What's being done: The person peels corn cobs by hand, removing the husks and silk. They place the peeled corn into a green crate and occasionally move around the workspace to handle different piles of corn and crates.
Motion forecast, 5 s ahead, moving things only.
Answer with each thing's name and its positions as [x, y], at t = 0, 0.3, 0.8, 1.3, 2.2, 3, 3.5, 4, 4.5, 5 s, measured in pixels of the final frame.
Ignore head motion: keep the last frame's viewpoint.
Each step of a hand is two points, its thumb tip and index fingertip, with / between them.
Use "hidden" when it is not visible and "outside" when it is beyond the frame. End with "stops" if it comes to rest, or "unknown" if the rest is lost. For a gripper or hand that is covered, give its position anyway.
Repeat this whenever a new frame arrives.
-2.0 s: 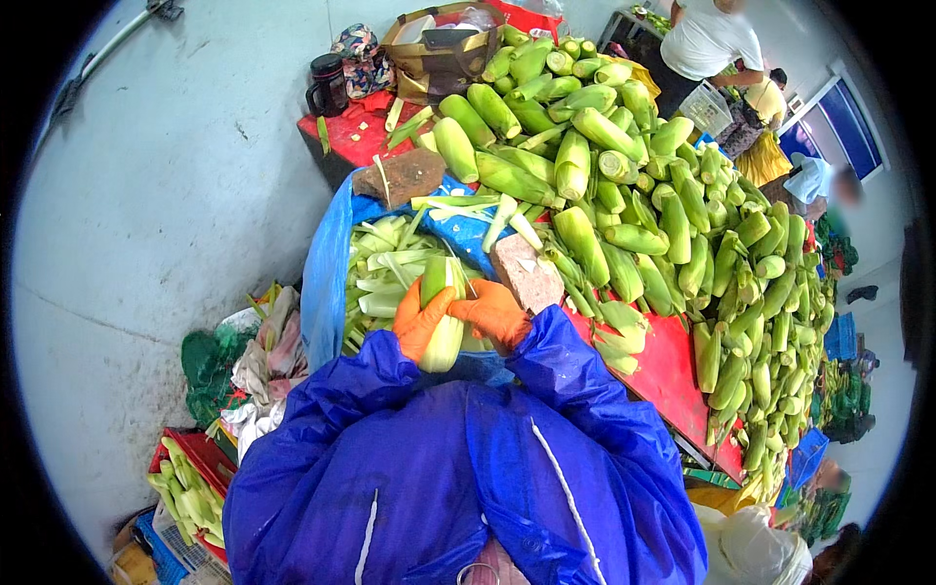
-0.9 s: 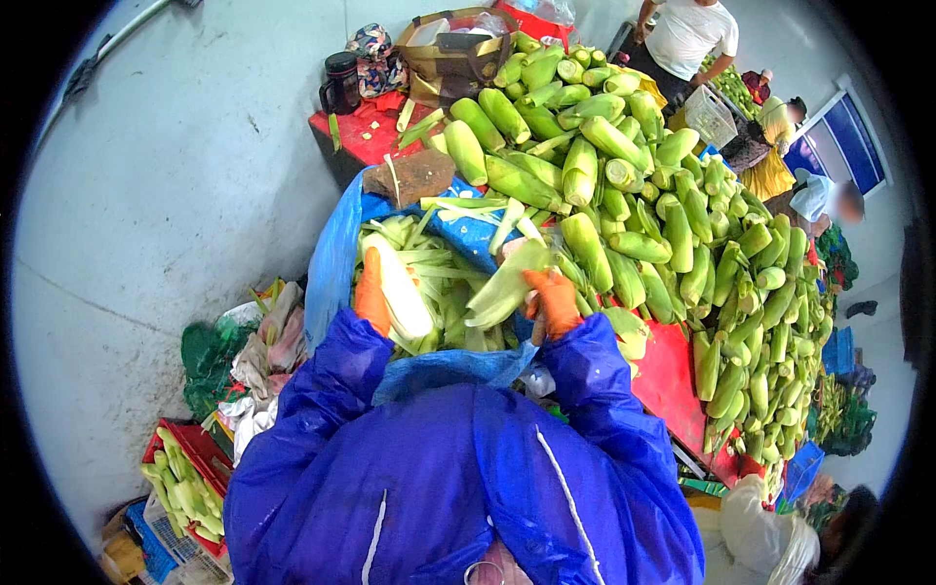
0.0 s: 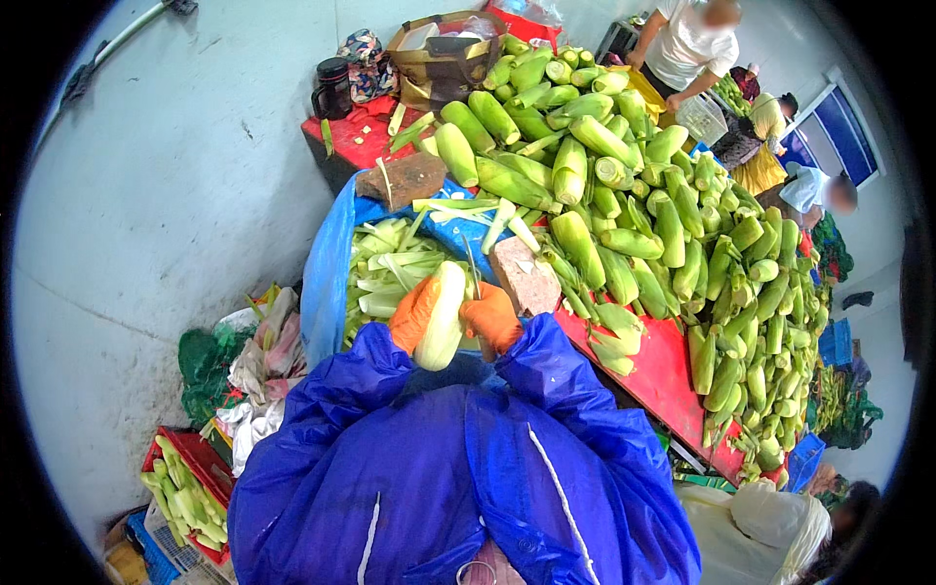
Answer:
small knife: [475, 285] [488, 307] [527, 278] [548, 284] [596, 296] [652, 371] [591, 237] [652, 211] [459, 310] [455, 326]
corn cob: [440, 314] [449, 299] [383, 286] [375, 281] [527, 298] hidden hidden hidden hidden hidden
corn cob: [632, 243] [632, 243] [632, 243] [632, 243] [632, 243] [632, 243] [635, 245] [591, 247] [443, 283] [436, 300]
left hand: [433, 282]/[454, 283] [455, 287]/[446, 258] [361, 267]/[371, 248] [334, 253]/[376, 227] [450, 312]/[457, 278] [403, 336]/[395, 308] [419, 337]/[406, 321] [536, 249]/[530, 203] [421, 252]/[455, 254] [417, 269]/[440, 270]
right hand: [460, 309]/[454, 304] [470, 307]/[467, 307] [514, 271]/[509, 279] [409, 268]/[415, 270] [547, 290]/[563, 273] [644, 371]/[651, 368] [610, 249]/[610, 223] [623, 224]/[609, 214] [485, 313]/[462, 254] [465, 327]/[458, 272]

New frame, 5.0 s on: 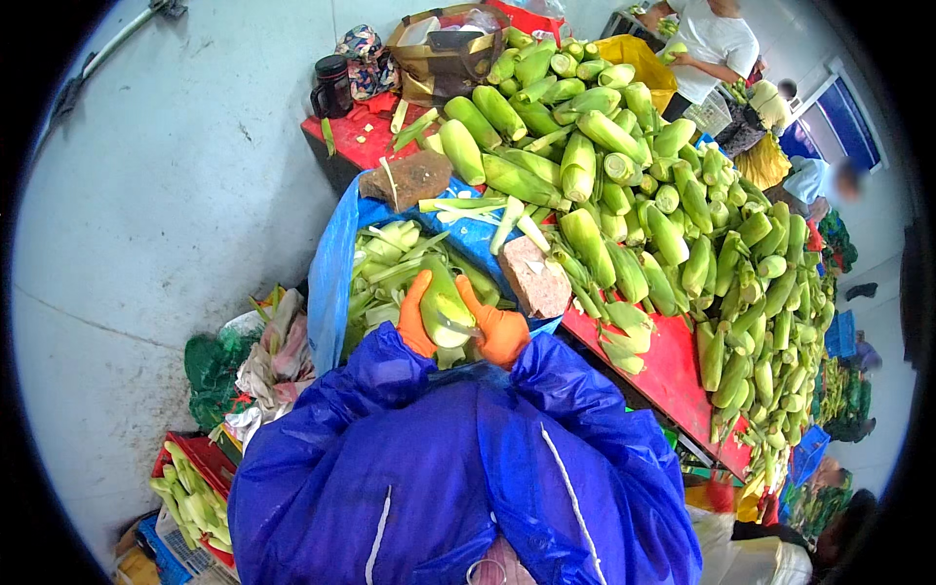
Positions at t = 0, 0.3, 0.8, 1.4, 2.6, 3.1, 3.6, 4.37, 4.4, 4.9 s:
small knife: [465, 331] [465, 333] [456, 317] [525, 302] [494, 300] [493, 305] [515, 271] [554, 297] [553, 302] [553, 323]
corn cob: [445, 304] [443, 312] [442, 324] [414, 319] [452, 305] [449, 301] [423, 305] [492, 326] [496, 324] [496, 346]
left hand: [424, 273]/[449, 273] [425, 282]/[448, 279] [424, 285]/[460, 293] [382, 290]/[431, 282] [454, 290]/[436, 266] [438, 271]/[459, 264] [437, 302]/[427, 261] [500, 325]/[511, 311] [504, 323]/[512, 310] [487, 336]/[497, 306]
right hand: [475, 331]/[468, 276] [480, 330]/[465, 278] [450, 340]/[449, 294] [519, 242]/[505, 259] [475, 309]/[471, 304] [483, 316]/[473, 313] [486, 276]/[487, 265] [512, 310]/[514, 273] [514, 310]/[517, 277] [513, 349]/[509, 296]

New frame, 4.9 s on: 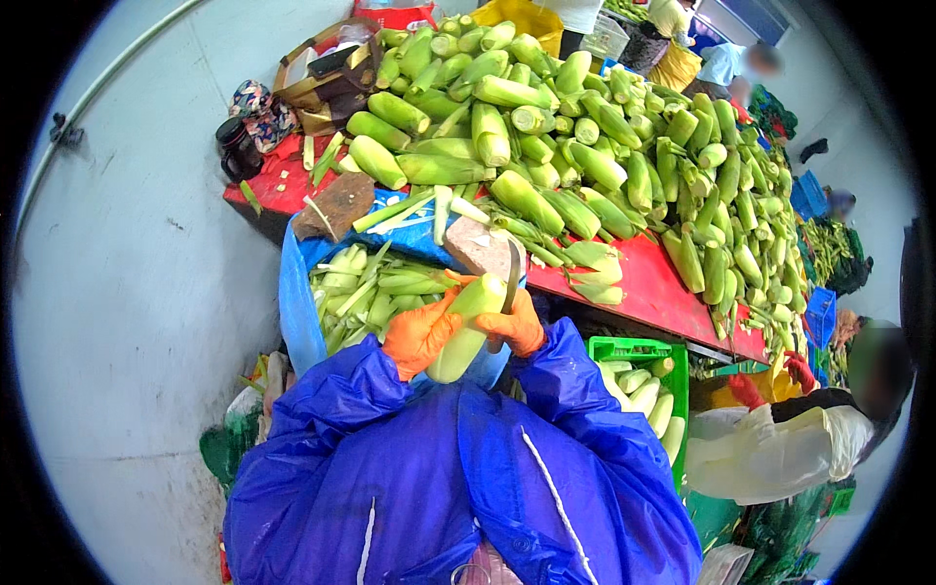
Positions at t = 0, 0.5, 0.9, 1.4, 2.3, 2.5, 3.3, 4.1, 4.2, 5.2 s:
small knife: [510, 285] [451, 278] [476, 260] [475, 255] [511, 262] [520, 267] [678, 388] [555, 211] [573, 223] [411, 325]
corn cob: [467, 328] [422, 303] [410, 290] [429, 301] [455, 284] [468, 271] [658, 419] hidden hidden hidden
corn cob: [526, 203] [526, 203] [526, 203] [526, 203] [526, 203] [526, 203] [526, 203] [518, 206] [517, 204] [392, 304]
left hand: [456, 322]/[455, 291] [392, 299]/[393, 302] [314, 300]/[331, 295] [430, 301]/[422, 264] [327, 290]/[347, 279] [362, 303]/[349, 281] [380, 296]/[359, 265] [427, 307]/[405, 284] [452, 276]/[425, 233] [356, 285]/[385, 267]
right hand: [481, 324]/[461, 277] [416, 307]/[418, 282] [438, 273]/[429, 243] [436, 294]/[434, 240] [496, 246]/[470, 248] [515, 238]/[489, 236] [664, 394]/[669, 400] [535, 212]/[543, 227] [543, 203]/[551, 225] [440, 311]/[390, 263]

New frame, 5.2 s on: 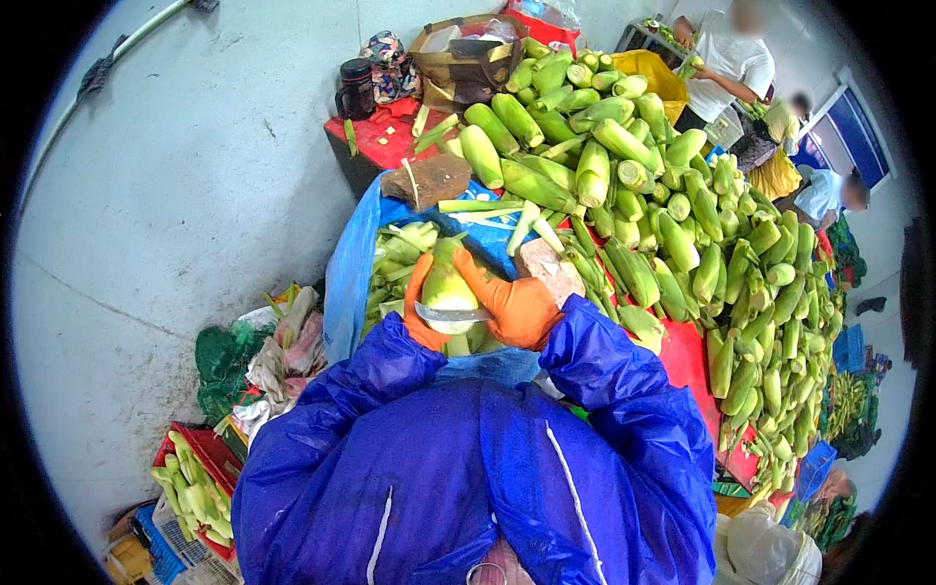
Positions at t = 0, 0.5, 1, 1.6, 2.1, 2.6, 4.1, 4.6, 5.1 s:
small knife: [461, 314] [469, 307] [510, 245] [481, 311] [498, 303] [529, 281] [482, 258] [542, 324] [473, 258]
corn cob: [448, 290] [429, 294] [426, 313] [443, 309] [448, 308] [430, 305] [440, 299] [364, 243] [435, 296]
left hand: [424, 257]/[457, 252] [400, 268]/[431, 263] [404, 278]/[445, 281] [443, 285]/[449, 277] [438, 288]/[454, 281] [432, 295]/[435, 276] [422, 263]/[450, 261] [323, 220]/[361, 219] [420, 252]/[449, 257]
right hand: [491, 314]/[467, 250] [453, 317]/[455, 265] [501, 255]/[514, 252] [449, 316]/[455, 321] [478, 313]/[476, 314] [507, 291]/[508, 293] [464, 272]/[458, 273] [528, 331]/[511, 344] [451, 278]/[449, 275]

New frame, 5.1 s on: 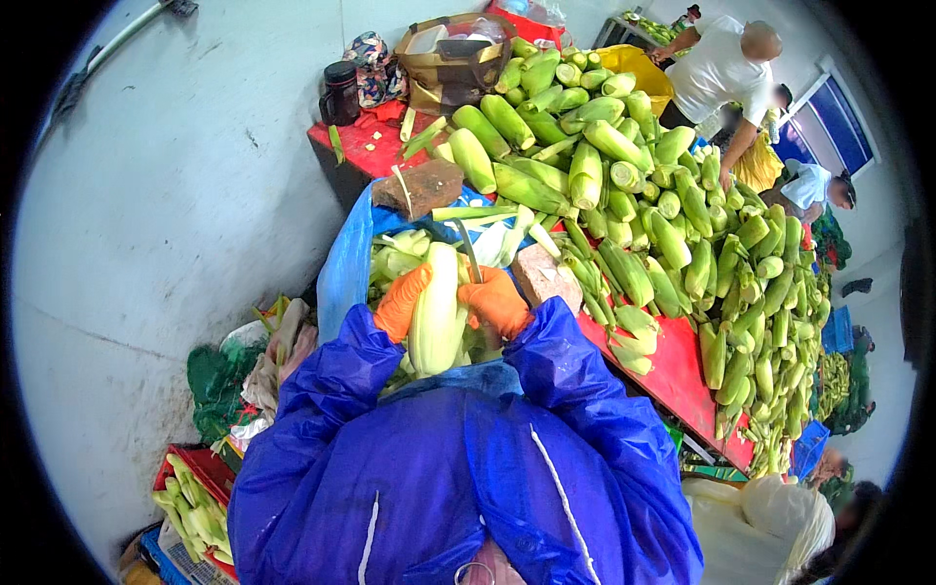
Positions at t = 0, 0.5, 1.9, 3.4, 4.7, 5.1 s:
small knife: [474, 271] [484, 289] [483, 276] [515, 343] [460, 343] [457, 351]
corn cob: [436, 310] [440, 305] [438, 332] [447, 307] [446, 345] [432, 366]
left hand: [421, 267]/[449, 270] [436, 274]/[448, 268] [445, 326]/[456, 287] [466, 323]/[455, 277] [470, 355]/[467, 333] [457, 360]/[466, 336]
right hand: [453, 293]/[450, 288] [464, 296]/[463, 300] [461, 302]/[459, 283] [491, 353]/[477, 348] [480, 350]/[472, 334] [477, 352]/[474, 340]

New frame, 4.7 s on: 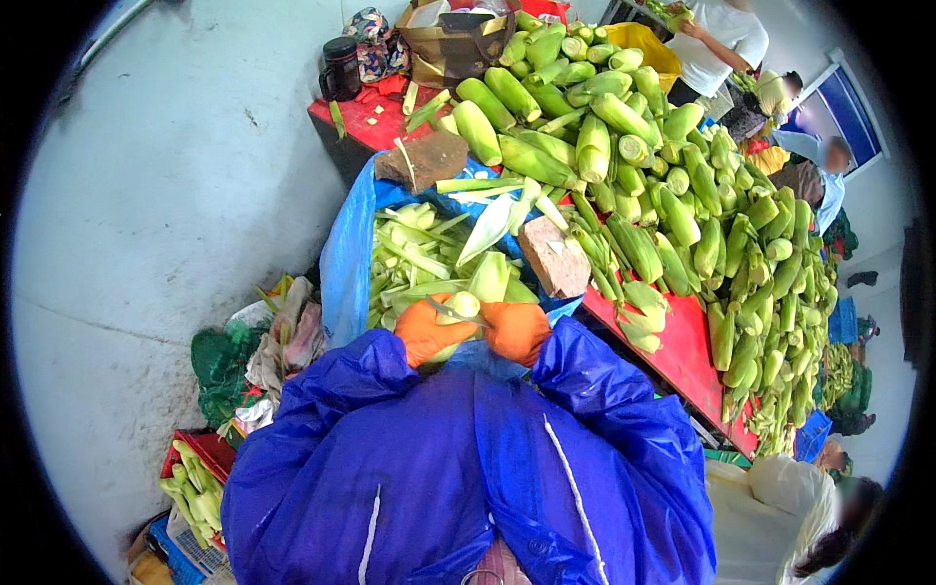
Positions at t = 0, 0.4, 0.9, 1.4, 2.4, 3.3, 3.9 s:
small knife: [465, 317] [462, 325] [459, 321] [441, 323] hidden hidden [625, 257]
corn cob: [450, 319] [437, 341] [442, 326] [433, 327] [544, 362] [608, 474] hidden
left hand: [476, 330]/[473, 307] [462, 334]/[471, 310] [465, 332]/[450, 310] [452, 336]/[448, 319] [517, 354]/[541, 296] [532, 356]/[540, 329] [519, 341]/[510, 312]
right hand: [486, 325]/[477, 308] [483, 327]/[479, 314] [483, 330]/[475, 313] [457, 329]/[455, 310] [543, 369]/[560, 347] [649, 468]/[654, 466] [625, 273]/[648, 260]

